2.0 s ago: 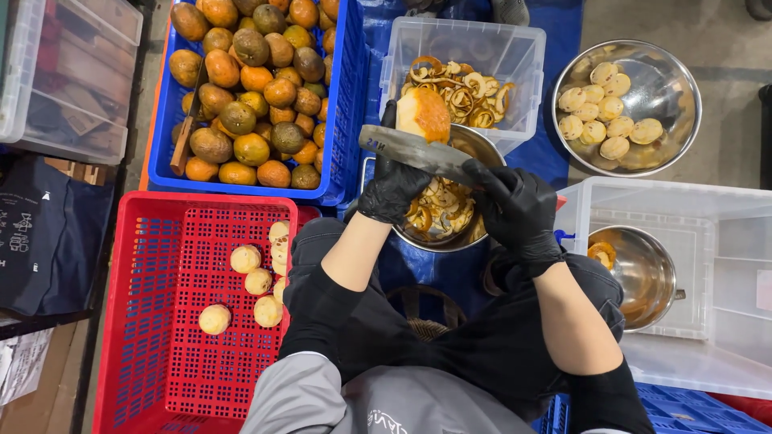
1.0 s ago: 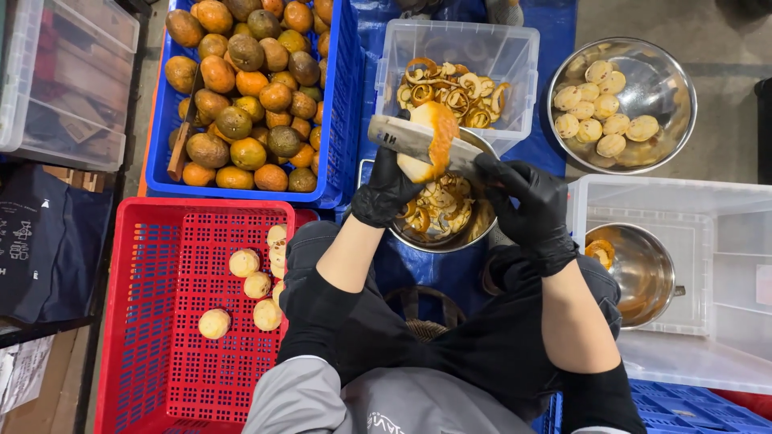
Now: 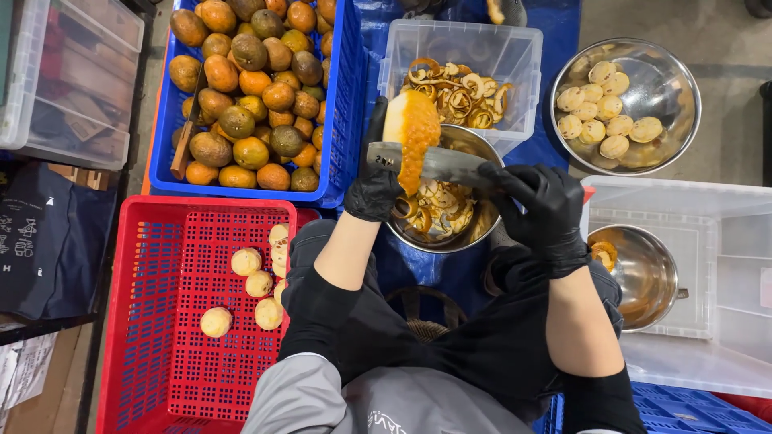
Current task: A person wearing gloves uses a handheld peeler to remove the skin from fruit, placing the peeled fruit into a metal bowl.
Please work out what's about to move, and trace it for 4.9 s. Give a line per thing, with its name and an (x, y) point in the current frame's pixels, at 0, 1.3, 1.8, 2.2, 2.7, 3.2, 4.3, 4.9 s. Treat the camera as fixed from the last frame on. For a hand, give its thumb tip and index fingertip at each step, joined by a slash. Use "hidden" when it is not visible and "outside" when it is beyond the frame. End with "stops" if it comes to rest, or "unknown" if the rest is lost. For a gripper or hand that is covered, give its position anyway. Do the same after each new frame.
partly peeled orange fruit: (411, 128) (404, 133) (427, 157) (431, 143) (422, 143) (426, 143) (414, 136) (435, 145)
left hand: (383, 135)/(366, 132) (410, 123)/(435, 105) (413, 112)/(432, 94) (430, 155)/(415, 111) (411, 122)/(430, 97) (416, 134)/(436, 119) (380, 180)/(390, 170) (380, 189)/(387, 178)

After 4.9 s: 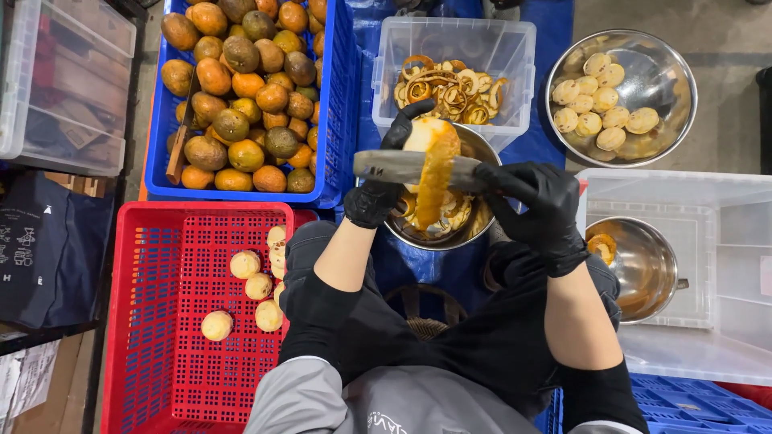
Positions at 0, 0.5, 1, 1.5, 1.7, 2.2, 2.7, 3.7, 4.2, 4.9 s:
partly peeled orange fruit: (431, 146) (435, 147) (428, 156) (412, 134) (415, 139) (410, 130) (412, 134) (412, 137) (425, 154) (425, 155)
large steel knife: (438, 170) (443, 160) (488, 99) (508, 145) (479, 107) (429, 167) (431, 161) (436, 160) (437, 183) (438, 165)
left hand: (377, 191)/(384, 180) (435, 147)/(437, 135) (413, 131)/(436, 113) (381, 113)/(416, 104) (389, 111)/(421, 101) (381, 129)/(409, 124) (358, 157)/(382, 149) (394, 126)/(415, 110) (405, 118)/(423, 98) (393, 120)/(414, 87)
right hand: (484, 182)/(486, 185) (492, 183)/(488, 161) (525, 147)/(530, 120) (527, 176)/(535, 154) (509, 157)/(507, 137) (474, 190)/(471, 176) (477, 186)/(474, 172) (483, 180)/(483, 176) (484, 191)/(481, 186) (479, 187)/(481, 173)

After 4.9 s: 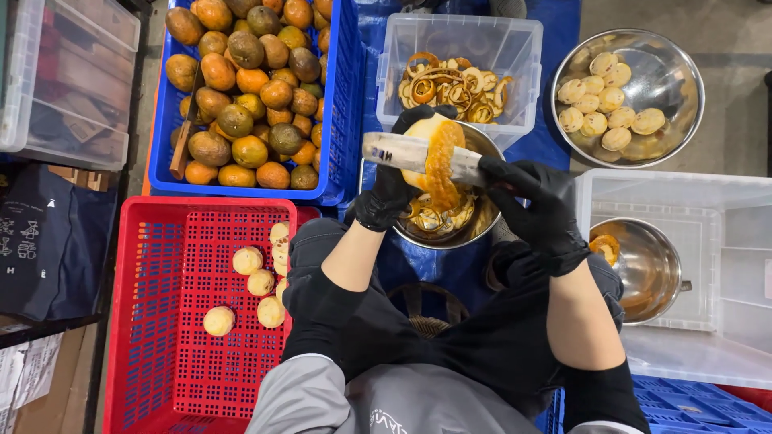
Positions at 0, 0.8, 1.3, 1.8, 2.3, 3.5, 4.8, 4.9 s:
partly peeled orange fruit: (431, 151) (419, 142) (414, 147) (439, 161) (429, 151) (423, 148) (411, 127) (411, 127)
large steel knife: (444, 162) (460, 167) (446, 169) (431, 187) (435, 158) (635, 58) (417, 155) (421, 157)
left hand: (399, 115)/(421, 82) (387, 120)/(417, 94) (402, 118)/(437, 98) (411, 118)/(450, 104) (419, 118)/(461, 111) (391, 125)/(430, 106) (368, 119)/(406, 101) (369, 119)/(404, 104)
right hand: (485, 184)/(487, 169) (508, 177)/(509, 175) (487, 192)/(485, 174) (484, 186)/(480, 179) (480, 187)/(478, 166) (625, 128)/(635, 103) (458, 187)/(453, 165) (462, 188)/(455, 166)

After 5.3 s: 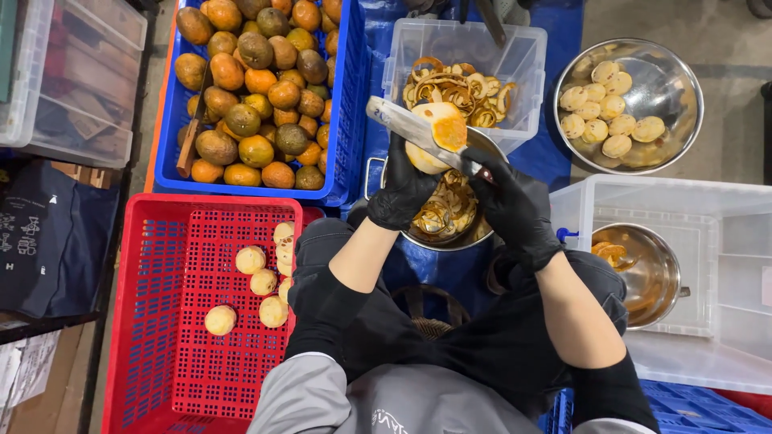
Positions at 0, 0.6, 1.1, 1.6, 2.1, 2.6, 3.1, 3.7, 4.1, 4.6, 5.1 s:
partly peeled orange fruit: (435, 137) (426, 142) (441, 147) (420, 124) (418, 134) (432, 156) (436, 149) (414, 125) (422, 124) (422, 127) (421, 119)
large steel knife: (431, 139) (454, 135) (481, 117) (428, 157) (438, 153) (444, 142) (457, 104) (421, 157) (414, 147) (415, 131) (429, 142)
left hand: (397, 115)/(430, 108) (401, 112)/(432, 104) (416, 115)/(451, 114) (397, 119)/(426, 108) (377, 127)/(409, 107) (416, 111)/(451, 123) (408, 117)/(448, 116) (375, 108)/(417, 100) (378, 121)/(418, 106) (383, 123)/(417, 104) (382, 112)/(414, 100)
right hand: (471, 179)/(471, 154) (484, 175)/(491, 139) (501, 147)/(490, 144) (465, 188)/(464, 170) (473, 185)/(477, 166) (483, 183)/(487, 160) (491, 165)/(481, 144) (453, 187)/(457, 167) (444, 179)/(451, 159) (451, 175)/(461, 157) (464, 173)/(469, 160)

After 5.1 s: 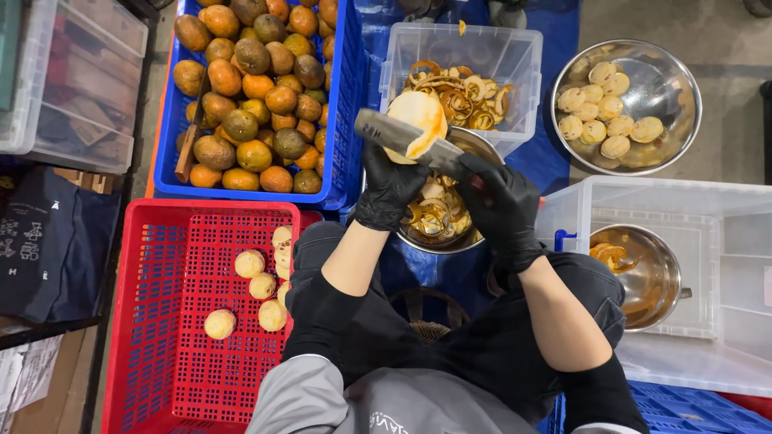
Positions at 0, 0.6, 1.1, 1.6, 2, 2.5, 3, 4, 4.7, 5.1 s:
partly peeled orange fruit: (415, 124) (412, 129) (424, 145) (438, 162) (435, 137) (413, 128) (412, 126) (429, 150) (426, 136) (439, 151)
large steel knife: (423, 147) (432, 151) (439, 148) (456, 126) (491, 105) (417, 166) (422, 160) (441, 160) (429, 161) (430, 151)
left hand: (376, 118)/(407, 105) (381, 115)/(405, 113) (392, 127)/(430, 118) (429, 148)/(433, 121) (413, 117)/(433, 117) (400, 111)/(424, 113) (403, 113)/(427, 114) (403, 119)/(428, 119) (368, 163)/(367, 149) (422, 134)/(439, 120)
right hand: (458, 178)/(463, 165) (465, 175)/(471, 163) (475, 179)/(481, 160) (493, 168)/(497, 143) (508, 155)/(498, 134) (453, 195)/(453, 179) (466, 187)/(460, 173) (479, 184)/(478, 168) (474, 185)/(473, 179) (469, 179)/(468, 167)

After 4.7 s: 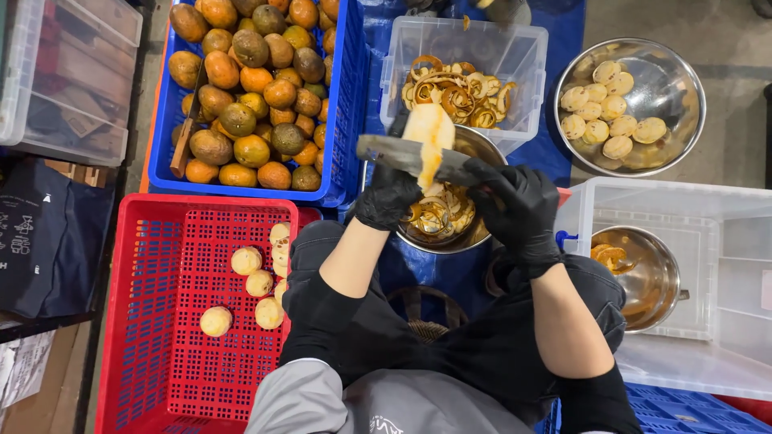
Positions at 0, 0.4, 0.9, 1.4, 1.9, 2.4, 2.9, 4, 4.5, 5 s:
partly peeled orange fruit: (428, 134) (442, 150) (419, 135) (423, 134) (419, 129) (417, 136) (430, 143) (444, 160) (415, 133) (421, 133)
large steel knife: (432, 160) (433, 151) (494, 140) (474, 106) (428, 158) (447, 142) (429, 155) (477, 107) (456, 120) (413, 153)
left hand: (369, 160)/(368, 147) (425, 132)/(442, 117) (391, 112)/(432, 110) (379, 108)/(437, 112) (398, 121)/(429, 119) (384, 110)/(419, 108) (384, 109)/(414, 109) (418, 120)/(444, 116) (378, 107)/(417, 108) (397, 119)/(411, 111)
right hand: (478, 186)/(477, 180) (473, 180)/(472, 167) (498, 160)/(488, 147) (500, 167)/(498, 141) (459, 193)/(458, 171) (483, 182)/(486, 152) (465, 190)/(466, 170) (497, 149)/(497, 118) (476, 160)/(479, 133) (443, 184)/(443, 162)

